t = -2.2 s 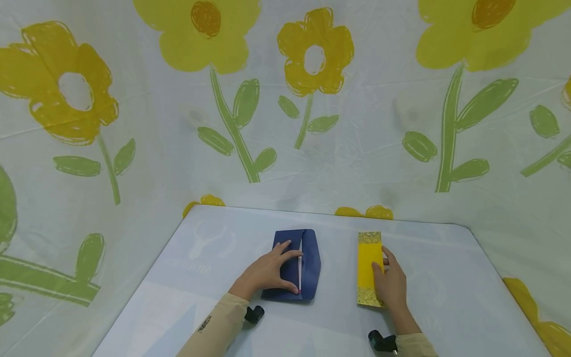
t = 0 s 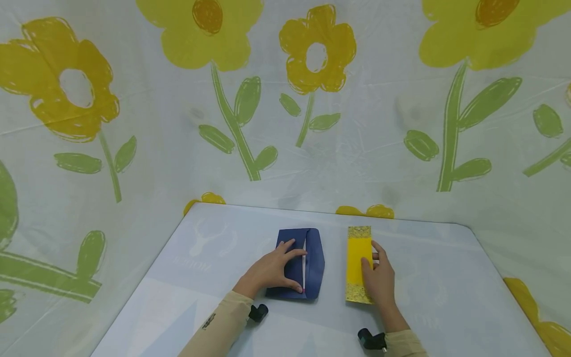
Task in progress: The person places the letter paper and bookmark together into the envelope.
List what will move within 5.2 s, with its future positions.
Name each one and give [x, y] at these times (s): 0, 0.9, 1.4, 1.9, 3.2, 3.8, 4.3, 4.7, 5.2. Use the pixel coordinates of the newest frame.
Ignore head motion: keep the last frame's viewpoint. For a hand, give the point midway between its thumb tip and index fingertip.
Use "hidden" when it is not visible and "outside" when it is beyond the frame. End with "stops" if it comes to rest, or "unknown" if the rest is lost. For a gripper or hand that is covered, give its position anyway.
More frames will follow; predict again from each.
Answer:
yellow bookmark with patterned ends: [359, 264] [342, 262] [333, 261] [328, 261] [322, 264] [319, 264] stops
right hand: [369, 251] [350, 249] [341, 247] [336, 248] [329, 252] [325, 251] stops

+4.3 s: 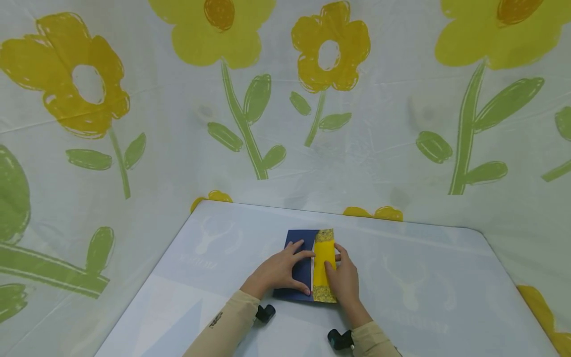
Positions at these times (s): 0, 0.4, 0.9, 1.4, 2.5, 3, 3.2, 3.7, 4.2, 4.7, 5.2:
yellow bookmark with patterned ends: [325, 265] [323, 266] [323, 265] [320, 265] [317, 263] [316, 264] stops
right hand: [330, 254] [328, 254] [331, 255] [325, 256] [319, 256] [319, 257] [318, 257] [317, 261] stops

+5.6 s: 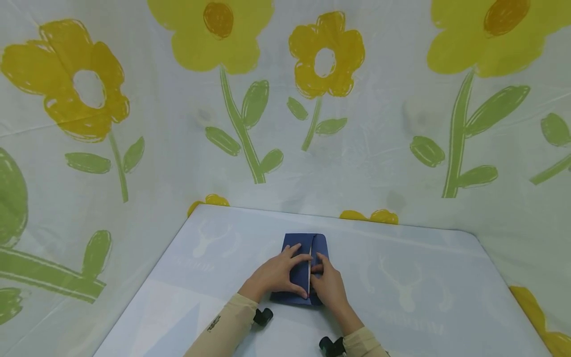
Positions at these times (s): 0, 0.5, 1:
right hand: [313, 266] [325, 259] [330, 260]

